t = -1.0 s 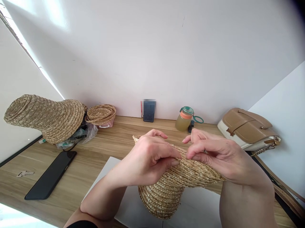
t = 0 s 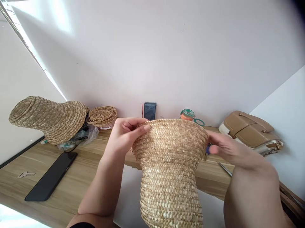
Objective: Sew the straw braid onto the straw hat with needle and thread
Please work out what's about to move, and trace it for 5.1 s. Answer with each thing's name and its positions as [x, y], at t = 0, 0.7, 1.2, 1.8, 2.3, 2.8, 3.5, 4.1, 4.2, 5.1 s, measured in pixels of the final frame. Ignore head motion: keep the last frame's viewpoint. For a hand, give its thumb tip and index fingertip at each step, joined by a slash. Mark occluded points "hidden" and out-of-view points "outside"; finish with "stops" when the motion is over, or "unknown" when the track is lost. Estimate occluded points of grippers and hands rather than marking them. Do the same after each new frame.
woven straw hat: [170, 171] [165, 178] [172, 185] stops
left hand: [151, 128]/[151, 124] [165, 136]/[164, 136] [172, 143]/[173, 143] stops
right hand: [210, 147]/[189, 138] [189, 148]/[183, 146] [175, 142]/[175, 145] [177, 140]/[173, 145] [177, 140]/[174, 145] [175, 140]/[174, 145] [175, 139]/[173, 145] [176, 142]/[175, 145] [176, 141]/[175, 145] [176, 137]/[174, 139]

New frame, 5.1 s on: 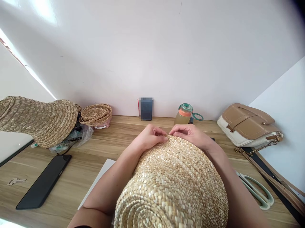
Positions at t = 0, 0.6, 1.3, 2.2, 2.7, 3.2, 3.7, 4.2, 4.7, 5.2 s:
sewing needle with dark thread: hidden hidden [187, 129] [208, 119] [177, 137] [176, 139] [199, 118] [201, 117] [175, 138] [177, 130]
right hand: [174, 135]/[172, 137] [169, 138]/[169, 145] [188, 131]/[188, 128] [205, 116]/[206, 116] [175, 138]/[181, 140] [175, 141]/[180, 143] [201, 114]/[203, 122] [201, 118]/[204, 116] [174, 140]/[179, 142] [175, 128]/[179, 133]

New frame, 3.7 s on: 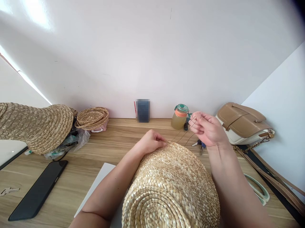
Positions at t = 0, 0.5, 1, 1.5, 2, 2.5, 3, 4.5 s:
woven straw hat: [171, 189] [171, 189] [171, 189] [170, 189] [171, 188] [171, 186] [167, 179] [169, 183]
sewing needle with dark thread: [193, 118] [196, 117] [171, 139] [172, 132] [174, 129] [179, 122] hidden [165, 135]
left hand: [167, 145]/[168, 146] [167, 145]/[167, 146] [167, 145]/[167, 147] [167, 145]/[167, 146] [167, 145]/[168, 145] [167, 143]/[167, 144] [157, 132]/[158, 132] [156, 134]/[159, 136]
right hand: [195, 115]/[196, 122] [195, 119]/[198, 116] [169, 141]/[175, 142] [170, 129]/[175, 134] [172, 126]/[176, 131] [178, 122]/[178, 126] [177, 130]/[176, 132] [168, 136]/[166, 139]

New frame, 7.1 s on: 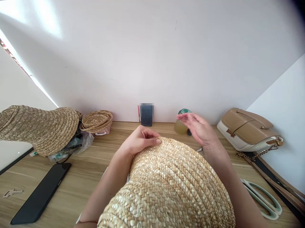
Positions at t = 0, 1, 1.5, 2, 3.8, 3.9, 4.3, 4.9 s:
woven straw hat: [169, 189] [159, 176] [143, 151] [148, 148] [175, 180] [174, 183] [170, 183] [173, 182]
sewing needle with dark thread: hidden [252, 133] [145, 122] [154, 121] hidden [235, 129] [191, 149] [211, 141]
left hand: [163, 142]/[163, 143] [143, 132]/[144, 129] [140, 130]/[145, 128] [147, 130]/[154, 129] [169, 155]/[185, 155] [170, 157]/[186, 156] [171, 158]/[185, 156] [170, 157]/[182, 157]
right hand: [187, 114]/[180, 118] [257, 129]/[254, 149] [218, 124]/[219, 127] [216, 165]/[202, 154] unknown

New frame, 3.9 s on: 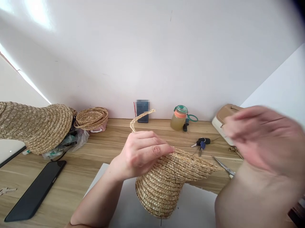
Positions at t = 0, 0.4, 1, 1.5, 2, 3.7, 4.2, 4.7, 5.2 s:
woven straw hat: [164, 177] [161, 177] [163, 176] [162, 177] [165, 177] [164, 176] [167, 177] [165, 174] [161, 171]
sewing needle with dark thread: [225, 124] [183, 144] [202, 136] [223, 127] [283, 115] [184, 122] [162, 138] [160, 138] [159, 137]
left hand: [162, 152]/[177, 151] [163, 153]/[176, 151] [162, 152]/[173, 152] [161, 151]/[173, 149] [161, 150]/[172, 149] [152, 131]/[153, 129] [160, 140]/[163, 139] [160, 140]/[161, 141] [155, 138]/[155, 140]
right hand: [220, 131]/[215, 124] [186, 143]/[189, 150] [182, 159]/[166, 146] [225, 127]/[219, 130] [247, 113]/[260, 124] [184, 122]/[185, 126] [162, 137]/[164, 140] [160, 140]/[164, 142] [160, 139]/[163, 140]

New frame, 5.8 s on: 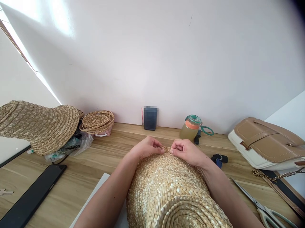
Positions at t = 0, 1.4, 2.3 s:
woven straw hat: [169, 192] [175, 195] [176, 196]
right hand: [169, 151]/[174, 153] [178, 142]/[178, 147] [174, 150]/[174, 152]

